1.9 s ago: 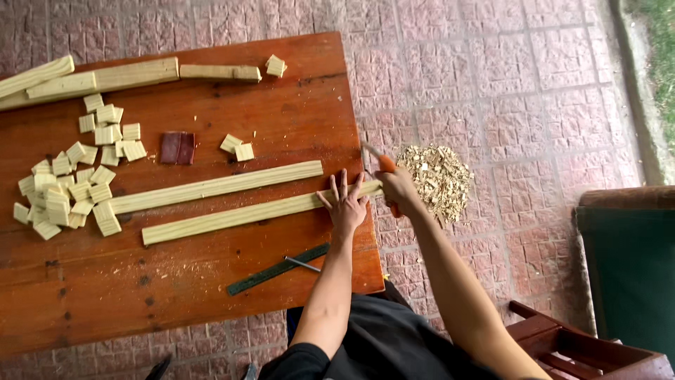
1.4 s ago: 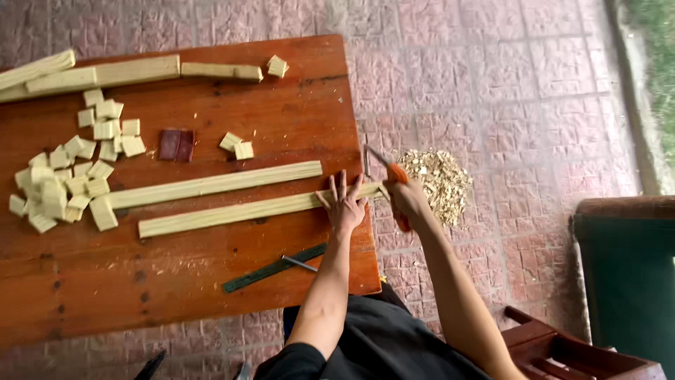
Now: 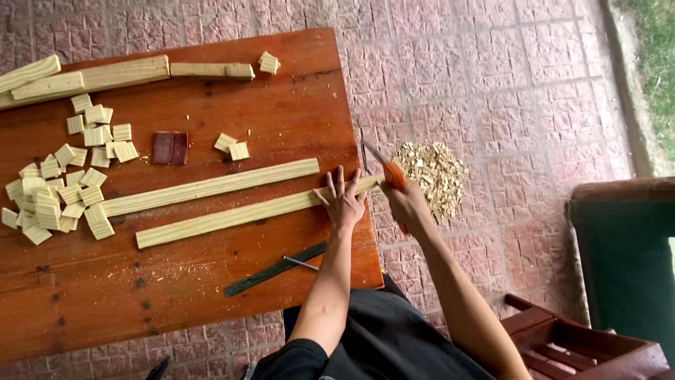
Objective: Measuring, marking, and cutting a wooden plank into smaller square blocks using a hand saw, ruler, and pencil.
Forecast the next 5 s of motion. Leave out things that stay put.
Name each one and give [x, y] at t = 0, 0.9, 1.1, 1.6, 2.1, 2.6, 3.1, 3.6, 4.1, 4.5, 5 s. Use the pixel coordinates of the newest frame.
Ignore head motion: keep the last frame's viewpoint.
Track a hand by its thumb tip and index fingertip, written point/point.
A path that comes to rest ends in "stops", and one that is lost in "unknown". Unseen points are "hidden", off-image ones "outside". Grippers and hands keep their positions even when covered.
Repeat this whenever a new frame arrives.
hacksaw with orange handle: [387, 166] [378, 152] [386, 159] [377, 154] [377, 154] [384, 165] [393, 170] [383, 159] [392, 174] [381, 163] [379, 166]
right hand: [384, 182]/[385, 191] [375, 161]/[375, 169] [384, 175]/[386, 185] [369, 159]/[368, 165] [375, 149]/[371, 168] [382, 186]/[383, 194] [391, 193]/[396, 204] [381, 178]/[383, 186] [395, 196]/[395, 201] [382, 172]/[382, 182] [377, 179]/[379, 188]

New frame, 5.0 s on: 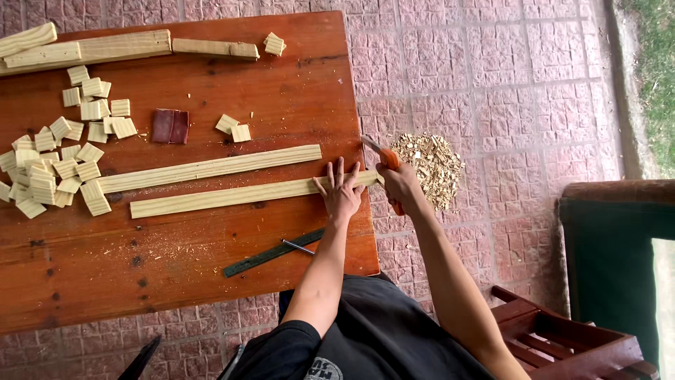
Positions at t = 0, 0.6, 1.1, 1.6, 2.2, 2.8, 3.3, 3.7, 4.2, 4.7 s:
hacksaw with orange handle: [384, 154] [385, 154] [388, 170] [391, 172] [386, 156] [384, 151] [384, 150] [390, 158] [388, 155] [378, 151]
left hand: [364, 184]/[359, 164] [363, 183]/[359, 162] [364, 185]/[358, 164] [363, 184]/[358, 163] [363, 183]/[359, 162] [362, 182]/[357, 161] [364, 183]/[359, 161] [371, 171]/[373, 164] [377, 189]/[382, 189] [375, 181]/[375, 189]
right hand: [381, 168]/[383, 177] [387, 172]/[386, 184] [390, 202]/[395, 221] [395, 211]/[396, 226] [384, 191]/[384, 200] [383, 185]/[384, 193] [384, 171]/[385, 183] [390, 178]/[391, 189] [388, 171]/[389, 184] [374, 159]/[373, 168]

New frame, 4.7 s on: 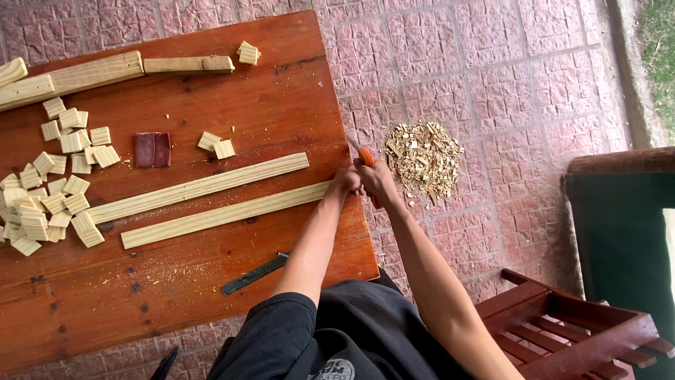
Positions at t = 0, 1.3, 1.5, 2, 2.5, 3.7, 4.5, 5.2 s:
hacksaw with orange handle: [363, 154] [372, 157] [365, 153] [368, 158] [370, 152] [385, 172] [321, 156] [302, 132]
small square wooden block: hidden hidden hidden hidden hidden hidden [253, 164] [211, 151]
left hand: [365, 184]/[365, 192] [366, 183]/[368, 184] [364, 195]/[366, 188] [366, 182]/[369, 180] [366, 177]/[369, 179] [369, 167]/[366, 173] [254, 169]/[255, 169] [243, 189]/[238, 182]
right hand: [360, 163]/[360, 172] [372, 174]/[374, 185] [365, 171]/[368, 181] [365, 175]/[368, 185] [371, 173]/[372, 183] [389, 196]/[394, 211] [334, 216]/[346, 222] [289, 201]/[302, 188]

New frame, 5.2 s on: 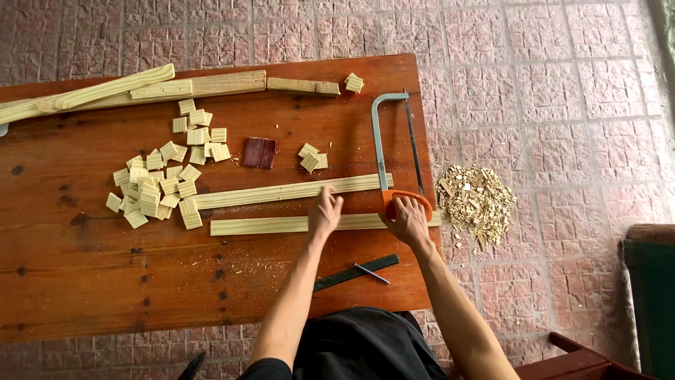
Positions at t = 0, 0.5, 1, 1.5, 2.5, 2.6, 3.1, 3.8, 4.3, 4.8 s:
long pale wooden plank: [325, 223] [317, 234] [313, 239] [315, 239] [315, 239] [315, 239] [315, 239] [291, 242] stops
green translucent ruler: [348, 274] [348, 274] [348, 274] [370, 261] [407, 227] [420, 219] [447, 219] [426, 243] [428, 243] [435, 245]
thin dark pencil: [371, 273] [371, 273] [366, 272] [389, 260] [426, 236] [434, 230] [466, 223] [419, 276] [415, 245] [417, 248]
left hand: [341, 198]/[335, 192] [341, 232]/[334, 226] [345, 253]/[340, 248] [353, 259]/[346, 259] [387, 221]/[393, 226] [402, 226]/[403, 228] [406, 242]/[405, 243] [352, 236]/[351, 237] [375, 246]/[369, 244] [385, 248]/[378, 242]
right hand: [380, 215]/[393, 205] [381, 214]/[391, 198] [364, 279]/[367, 267] [391, 263]/[388, 256] [419, 238]/[423, 232] [425, 229]/[428, 226] [458, 218]/[455, 217] [411, 242]/[413, 251] [403, 239]/[405, 239] [408, 246]/[411, 239]

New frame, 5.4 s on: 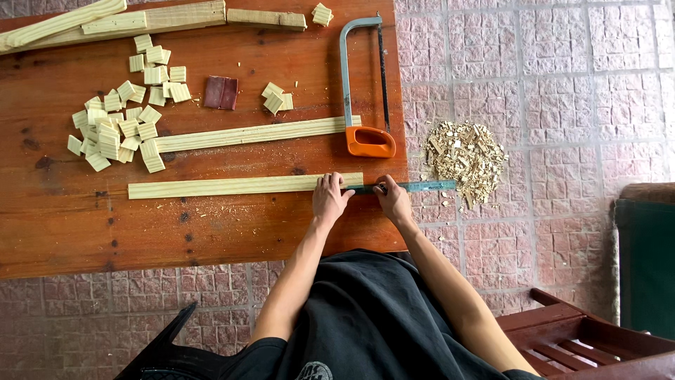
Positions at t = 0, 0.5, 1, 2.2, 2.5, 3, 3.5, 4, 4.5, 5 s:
thin dark pencil: [382, 190] [381, 190] [388, 175] [369, 179] [369, 179] [369, 179] [370, 178] [370, 177] [371, 177] [396, 173]
right hand: [375, 190]/[376, 183] [375, 191]/[376, 184] [387, 163]/[375, 178] [360, 181]/[364, 178] [360, 182]/[365, 179] [360, 181]/[365, 178] [360, 181]/[366, 178] [359, 180]/[366, 178] [359, 181]/[366, 179] [388, 171]/[384, 169]

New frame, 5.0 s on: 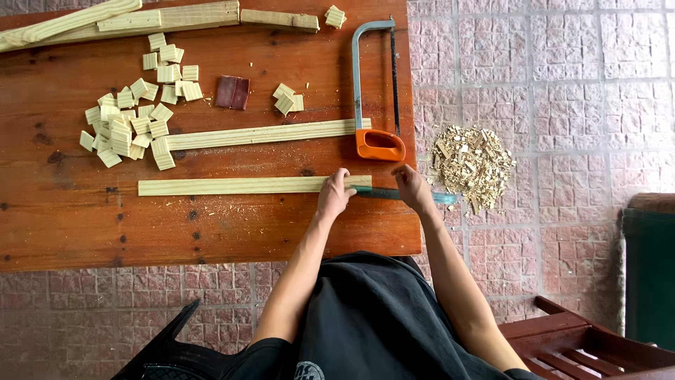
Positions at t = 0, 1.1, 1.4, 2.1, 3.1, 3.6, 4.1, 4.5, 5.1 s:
green translucent ruler: [402, 194] [351, 197] stops
thin dark pencil: [404, 176] [385, 180] [373, 178] [371, 176] [369, 176] [369, 177] [369, 176] [369, 177] [370, 197]
right hand: [396, 174]/[393, 172] [376, 173]/[380, 173] [369, 180]/[369, 176] [367, 178]/[369, 173] [365, 178]/[366, 173] [366, 178]/[367, 173] [365, 178]/[366, 174] [365, 178]/[366, 174] [364, 199]/[367, 197]

